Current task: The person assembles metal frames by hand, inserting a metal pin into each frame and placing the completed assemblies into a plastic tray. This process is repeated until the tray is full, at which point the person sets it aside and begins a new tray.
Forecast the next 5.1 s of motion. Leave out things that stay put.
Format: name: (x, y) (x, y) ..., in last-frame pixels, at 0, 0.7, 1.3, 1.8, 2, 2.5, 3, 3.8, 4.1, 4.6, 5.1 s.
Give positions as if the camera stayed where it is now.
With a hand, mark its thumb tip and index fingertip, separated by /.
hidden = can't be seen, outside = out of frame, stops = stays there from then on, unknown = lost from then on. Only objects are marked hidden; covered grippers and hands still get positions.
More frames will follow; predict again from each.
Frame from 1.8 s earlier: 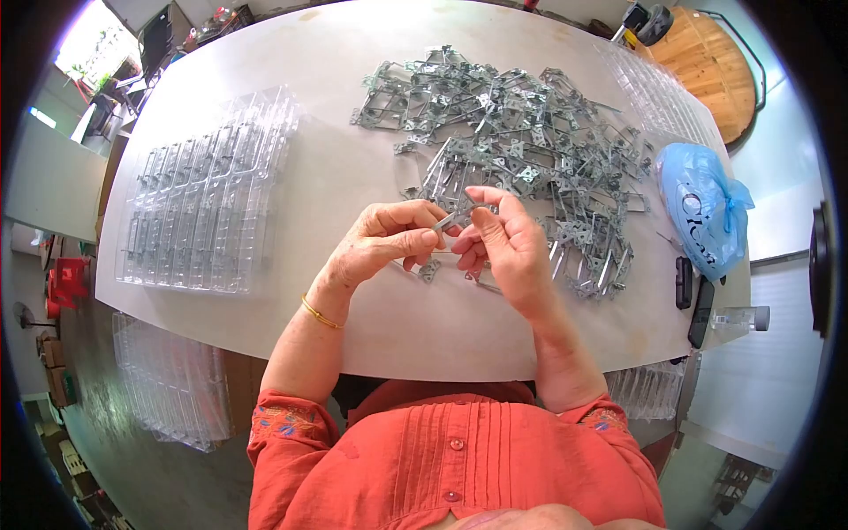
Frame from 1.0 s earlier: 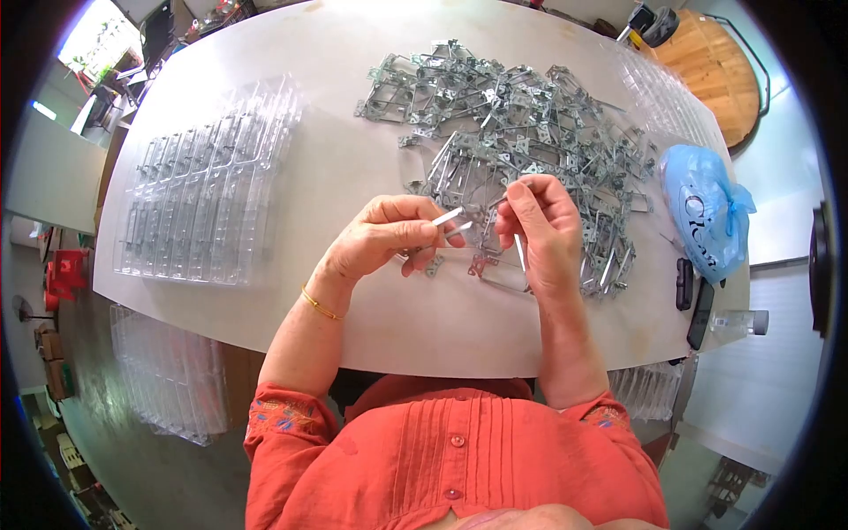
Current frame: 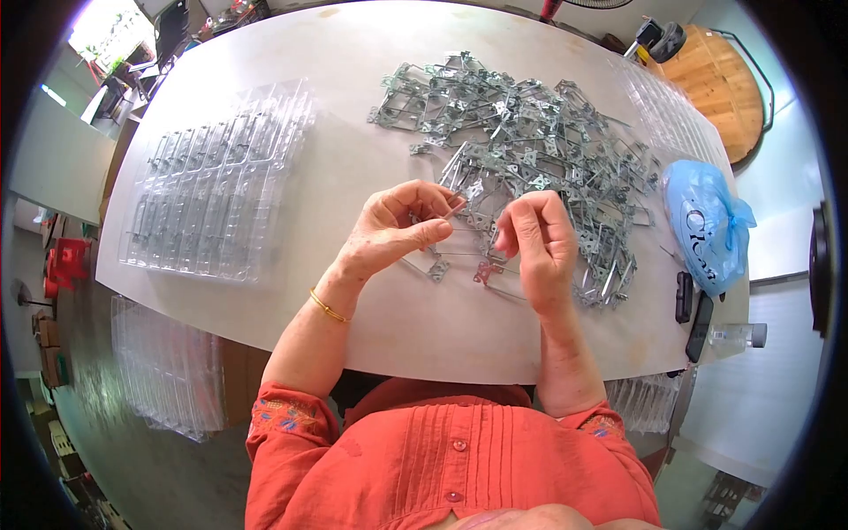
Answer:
thin metal pin: (506, 212) (528, 188) hidden hidden hidden (379, 330) (377, 323) (377, 321) (376, 321) (376, 322) hidden
rectangular metal frame: (437, 216) (481, 207) (490, 232) (470, 224) (439, 207) (267, 239) (225, 248) (240, 247) (244, 246) (250, 234) (250, 234)
left hand: (452, 225)/(450, 219) (436, 204)/(447, 182) (456, 248)/(465, 243) (452, 231)/(457, 231) (440, 208)/(445, 210) (256, 234)/(259, 228) (212, 241)/(214, 238) (227, 241)/(231, 238) (231, 242)/(235, 240) (241, 246)/(241, 237) (416, 251)/(409, 243)
right hand: (517, 208)/(512, 217) (532, 204)/(531, 202) (538, 191)/(530, 195) (538, 195)/(531, 196) (492, 235)/(489, 234) (392, 333)/(402, 327) (391, 325)/(397, 319) (391, 325)/(398, 318) (391, 325)/(400, 321) (392, 326)/(398, 319) (420, 266)/(416, 276)

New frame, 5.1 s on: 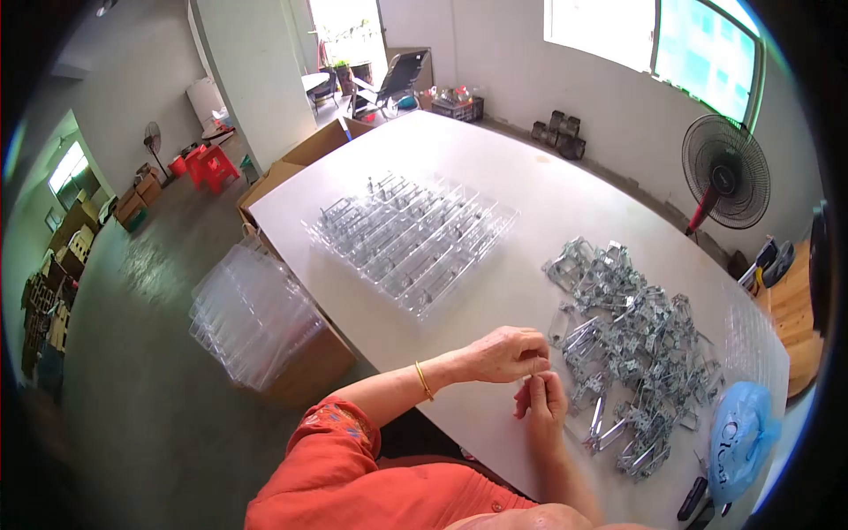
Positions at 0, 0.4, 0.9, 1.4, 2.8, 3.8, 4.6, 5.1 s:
thin metal pin: hidden hidden hidden (528, 373) (500, 396) (508, 399) (560, 370) (563, 368)
rectangular metal frame: (532, 373) (532, 373) (532, 373) (532, 373) (536, 375) (536, 375) (547, 362) (551, 357)
left hand: (544, 364)/(541, 358) (554, 369)/(551, 368) (546, 369)/(532, 372) (543, 343)/(532, 355) (520, 375)/(541, 364) (518, 376)/(536, 368) (537, 361)/(553, 367) (534, 357)/(552, 358)
right hand: (536, 378)/(528, 384) (558, 372)/(539, 378) (536, 380)/(522, 386) (529, 383)/(517, 393) (504, 406)/(500, 404) (511, 406)/(504, 406) (566, 377)/(546, 382) (569, 376)/(551, 382)

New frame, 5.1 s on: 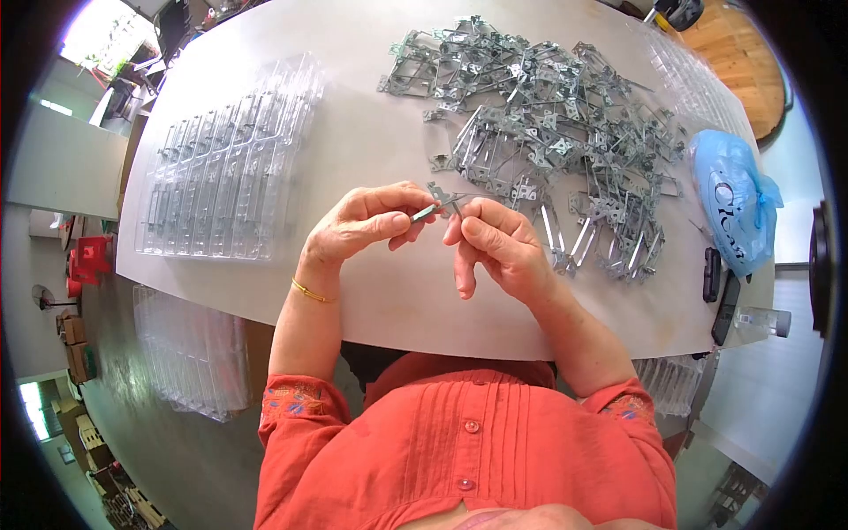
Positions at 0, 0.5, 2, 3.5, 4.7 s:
rectangular metal frame: (427, 209) (428, 209) (439, 233) (418, 225) (410, 231)
left hand: (405, 221)/(437, 202) (410, 221)/(435, 205) (433, 252)/(439, 226) (405, 223)/(448, 218) (392, 211)/(432, 239)
right hand: (473, 219)/(453, 239) (469, 220)/(453, 240) (462, 217)/(464, 228) (476, 215)/(481, 204) (461, 228)/(459, 216)

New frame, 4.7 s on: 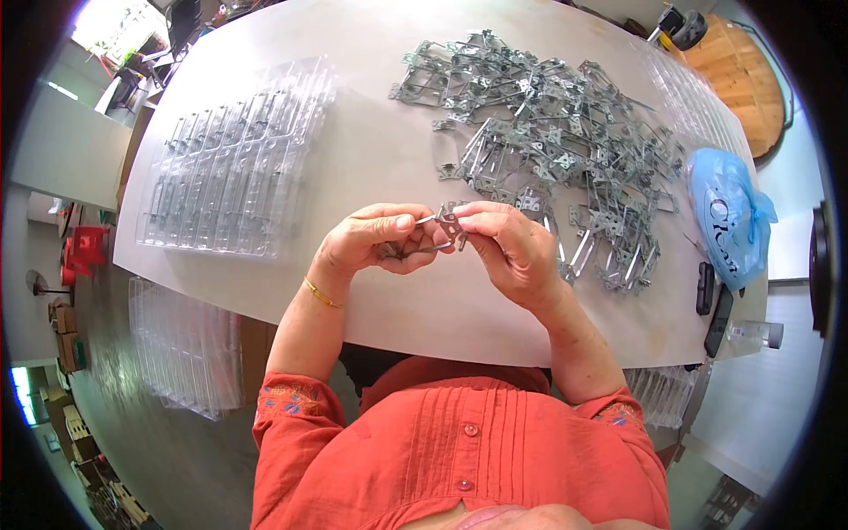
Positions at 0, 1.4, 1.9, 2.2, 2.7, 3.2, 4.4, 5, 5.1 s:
thin metal pin: (458, 221) (466, 222) (462, 222) (489, 200) (475, 201) (472, 211) hidden (488, 201) (483, 203)
rectangular metal frame: (421, 235) (440, 221) (428, 228) (433, 200) (411, 208) (429, 223) (445, 243) (426, 217) (428, 220)
left hand: (406, 214)/(440, 244) (435, 225)/(450, 219) (431, 211)/(447, 213) (365, 190)/(447, 174) (400, 208)/(438, 189) (427, 211)/(457, 221) (441, 255)/(456, 236) (410, 207)/(450, 204) (412, 208)/(454, 209)
right hand: (470, 234)/(469, 221) (474, 236)/(463, 241) (469, 233)/(467, 220) (487, 217)/(478, 211) (477, 217)/(464, 212) (481, 224)/(477, 209) (474, 221)/(472, 233) (502, 211)/(506, 203) (492, 220)/(500, 207)

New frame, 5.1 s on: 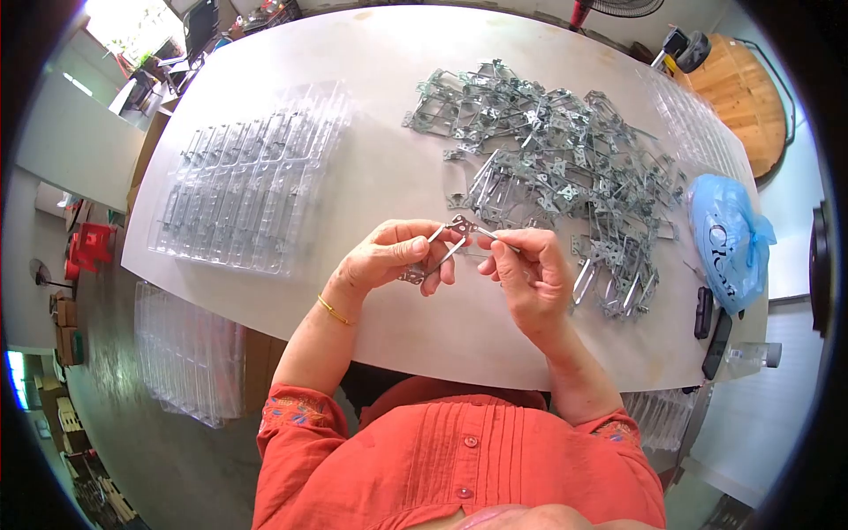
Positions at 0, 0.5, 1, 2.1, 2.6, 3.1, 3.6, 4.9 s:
thin metal pin: (489, 235) (478, 242) (475, 276) (470, 268) (471, 254) (464, 255) (478, 249) hidden
rectangular metal frame: (437, 249) (442, 262) (434, 276) (426, 279) (429, 257) (448, 261) (453, 239) (476, 233)
left hand: (423, 238)/(462, 239) (428, 262)/(466, 256) (414, 272)/(458, 277) (409, 273)/(446, 289) (405, 255)/(449, 255) (441, 280)/(452, 251) (439, 263)/(452, 238) (440, 242)/(446, 231)
right hand: (497, 250)/(505, 239) (485, 255)/(490, 248) (477, 274)/(485, 260) (483, 270)/(476, 260) (479, 265)/(482, 256) (472, 265)/(470, 269) (487, 255)/(483, 262) (519, 228)/(515, 226)

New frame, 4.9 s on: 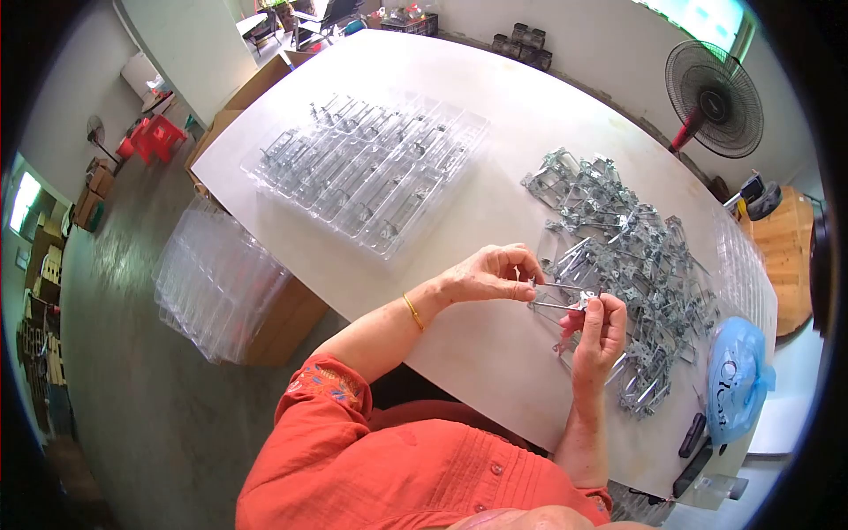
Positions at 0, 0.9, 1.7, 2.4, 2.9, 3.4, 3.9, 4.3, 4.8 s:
thin metal pin: hidden (484, 339) (484, 338) (487, 337) (488, 329) (488, 322) (488, 320) (488, 323) (487, 328)
rectangular metal frame: (562, 295) (470, 157) (459, 143) (455, 151) stops
empty clear plastic tray: (220, 281) (220, 281) (220, 281) (220, 281) (220, 281) (220, 281) (215, 281) (191, 278) (227, 175)
left hand: (536, 291)/(540, 284) (471, 169)/(458, 168) (461, 149)/(443, 142) (421, 130)/(413, 129) (177, 253)/(177, 255) (204, 295)/(201, 292) (198, 294)/(198, 290) (166, 299)/(166, 294) (233, 171)/(232, 172)
right hand: (597, 303)/(594, 301) (490, 348)/(496, 346) (492, 347)/(498, 345) (494, 345)/(499, 343) (494, 336)/(499, 336) (494, 328)/(497, 332) (495, 327)/(498, 329) (496, 329)/(500, 331) (495, 335)/(501, 333)

